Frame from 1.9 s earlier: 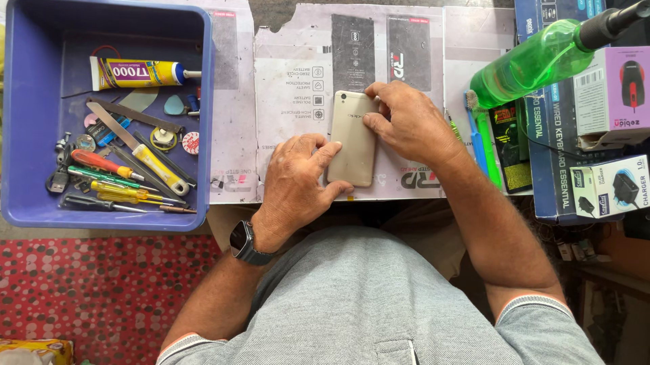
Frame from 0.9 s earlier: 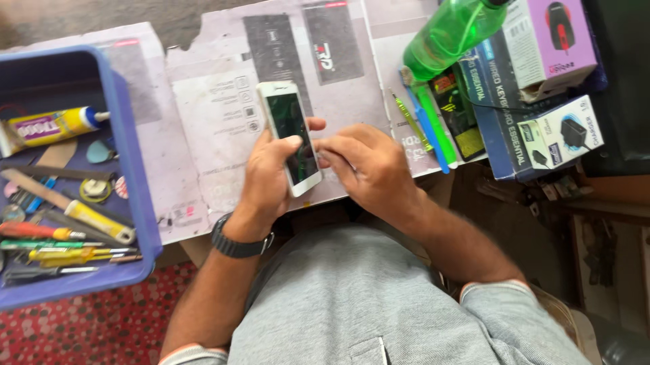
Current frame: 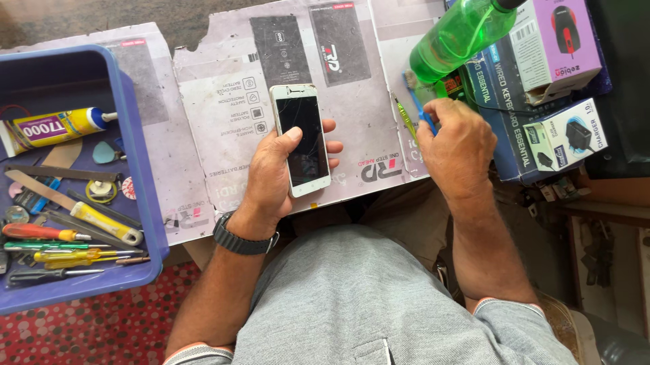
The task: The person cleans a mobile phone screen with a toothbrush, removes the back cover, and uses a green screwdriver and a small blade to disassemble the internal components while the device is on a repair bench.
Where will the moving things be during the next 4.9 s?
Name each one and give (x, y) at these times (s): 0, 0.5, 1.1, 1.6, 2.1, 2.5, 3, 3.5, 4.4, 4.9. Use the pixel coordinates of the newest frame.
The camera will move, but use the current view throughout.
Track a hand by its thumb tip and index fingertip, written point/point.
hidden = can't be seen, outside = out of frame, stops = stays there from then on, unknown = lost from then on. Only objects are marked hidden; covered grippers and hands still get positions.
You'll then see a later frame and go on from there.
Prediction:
white and gold smartphone: (302, 139) (302, 142) (305, 149) (312, 151) (305, 150) (295, 144) (293, 144) (290, 142) (284, 138) (287, 136)
blue toothbrush: (424, 114) (422, 110) (363, 134) (358, 127) (351, 126) (330, 182) (343, 165) (403, 112) stops
left hand: (294, 131)/(314, 116) (271, 118)/(316, 112) (311, 158)/(322, 124) (314, 175)/(329, 135) (291, 132)/(323, 128) (245, 123)/(307, 119) (246, 123)/(304, 115) (250, 123)/(303, 114) (277, 129)/(297, 108) (255, 147)/(265, 103)
right hand: (422, 118)/(428, 110) (415, 117)/(424, 101) (360, 147)/(356, 122) (359, 140)/(348, 116) (356, 142)/(341, 119) (352, 171)/(329, 162) (351, 171)/(338, 156) (344, 157)/(348, 141) (300, 152)/(301, 147) (272, 215)/(255, 134)

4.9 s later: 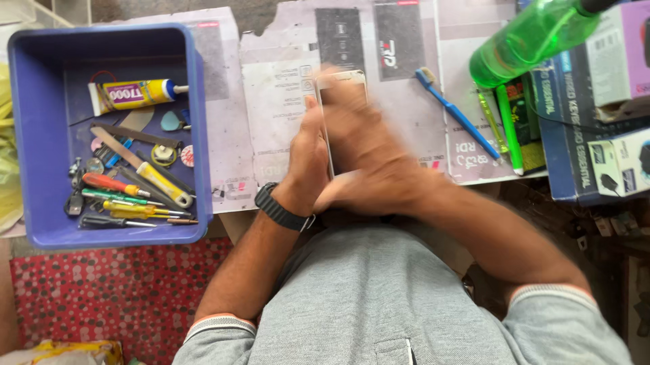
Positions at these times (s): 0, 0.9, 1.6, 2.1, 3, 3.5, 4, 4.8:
white and gold smartphone: (341, 124) (355, 160) (354, 156) (347, 168) (343, 128) (343, 136) (347, 134) (333, 123)
left hand: (312, 130)/(323, 93) (320, 117)/(360, 93) (329, 115)/(355, 97) (339, 120)/(353, 93) (354, 129)/(350, 106) (336, 121)/(347, 108) (341, 127)/(349, 116) (322, 109)/(331, 95)
right hand: (318, 196)/(316, 116) (309, 176)/(295, 42) (300, 160)/(295, 40) (294, 125)/(300, 20) (359, 112)/(358, 113) (365, 99)/(348, 97) (369, 106)/(355, 100) (357, 130)/(351, 108)

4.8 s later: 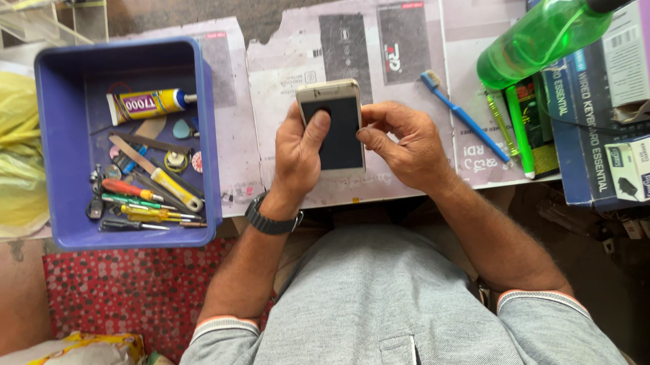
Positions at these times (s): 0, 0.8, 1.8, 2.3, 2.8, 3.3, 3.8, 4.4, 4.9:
white and gold smartphone: (333, 129) (331, 133) (328, 139) (339, 139) (362, 132) (365, 123) (342, 121) (349, 135) (346, 138)
left hand: (322, 115)/(332, 100) (322, 119)/(308, 78) (327, 119)/(310, 80) (327, 115)/(335, 95) (316, 112)/(350, 110) (344, 134)/(336, 97) (343, 127)/(295, 79) (337, 127)/(314, 97) (341, 133)/(329, 100)
right hand: (357, 135)/(352, 113) (354, 157)/(344, 156) (345, 174)/(351, 174) (349, 163)/(360, 150) (360, 140)/(378, 120) (373, 137)/(391, 119) (370, 139)/(365, 111) (372, 156)/(372, 128) (381, 157)/(380, 132)

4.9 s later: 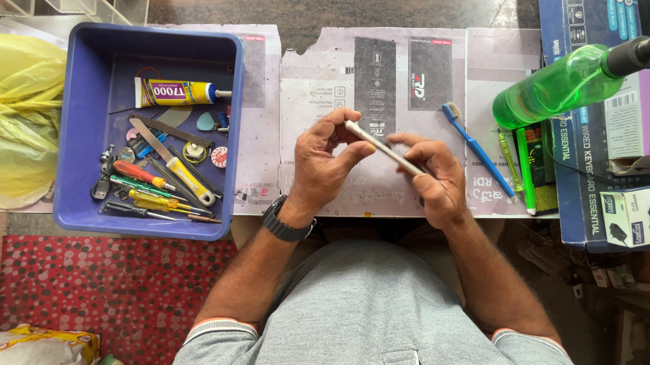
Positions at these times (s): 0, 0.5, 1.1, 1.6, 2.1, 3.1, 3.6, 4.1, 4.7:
white and gold smartphone: (384, 149) (384, 145) (386, 151) (365, 159) (362, 170) (384, 165) stops
ejector pin on orange cord: hidden hidden hidden hidden hidden hidden (367, 249) (488, 168) (485, 135)
clear pen with blue tip: hidden hidden hidden hidden hidden hidden hidden (539, 75) (467, 66)
left hand: (368, 147)/(361, 115) (351, 137)/(351, 123) (352, 139)/(353, 130) (352, 133)/(352, 114) (350, 141)/(341, 147) (349, 212)/(356, 206) (407, 217)/(419, 205) (409, 246)/(406, 252) (441, 87)/(436, 81)
right hand: (406, 174)/(405, 151) (400, 166)/(427, 150) (402, 162)/(420, 155) (387, 172)/(392, 157) (389, 156)/(381, 155) (300, 201)/(297, 195) (395, 271)/(394, 263) (578, 59)/(577, 83) (452, 88)/(464, 65)

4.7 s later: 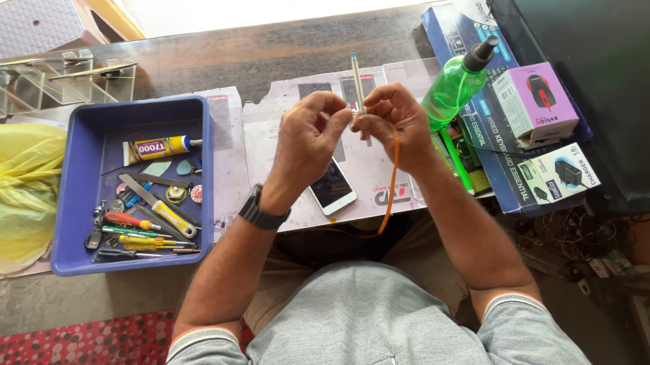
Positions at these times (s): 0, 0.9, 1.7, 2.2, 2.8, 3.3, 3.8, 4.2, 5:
white and gold smartphone: (328, 182) (328, 182) (328, 182) (321, 151) (313, 139) (313, 144) (315, 146) (315, 146) (310, 145)
ejector pin on orange cord: (392, 142) (397, 148) (386, 197) (370, 201) (377, 185) (367, 177) (366, 178) stops
left hand: (349, 113)/(346, 109) (371, 127)/(359, 133) (321, 147)/(291, 158) (331, 152)/(289, 123) (310, 125)/(318, 125) (318, 134)/(329, 123) (323, 136)/(331, 126) (326, 136)/(327, 122) (324, 137)/(321, 122)
right hand: (352, 110)/(359, 94) (414, 148)/(407, 117) (359, 141)/(348, 143) (346, 151)/(339, 153) (351, 138)/(352, 127) (342, 131)/(345, 120) (336, 126)/(346, 117) (340, 127)/(347, 123) (349, 130)/(348, 125)

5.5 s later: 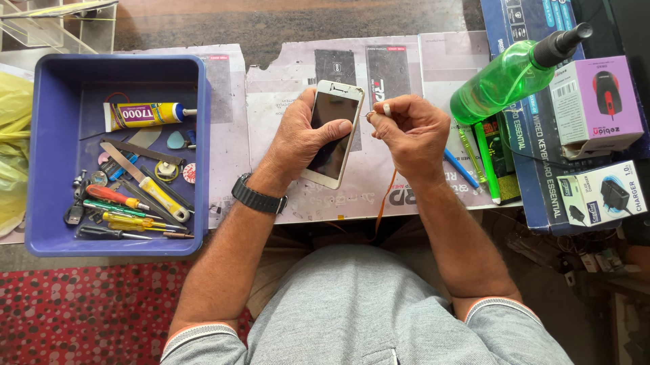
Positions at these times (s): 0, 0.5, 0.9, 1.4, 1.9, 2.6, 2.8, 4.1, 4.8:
white and gold smartphone: (332, 134) (330, 135) (331, 134) (327, 128) (329, 124) (338, 116) (340, 115) (339, 123) (335, 132)
ejector pin on orange cord: (393, 178) (393, 177) (394, 179) (401, 192) (364, 192) hidden hidden hidden hidden
left hand: (351, 124)/(341, 100) (346, 122)/(346, 103) (348, 123)/(345, 104) (342, 113)/(342, 94) (344, 110)/(343, 90) (353, 104)/(345, 80) (355, 105)/(346, 80) (346, 108)/(342, 86) (344, 93)/(330, 89)
right hand: (368, 109)/(374, 103) (369, 114)/(375, 114) (369, 114)/(373, 114) (380, 119)/(384, 113) (362, 204)/(363, 197) (367, 94)/(369, 85) (367, 90)/(372, 80) (365, 85)/(363, 84) (363, 98)/(363, 104)

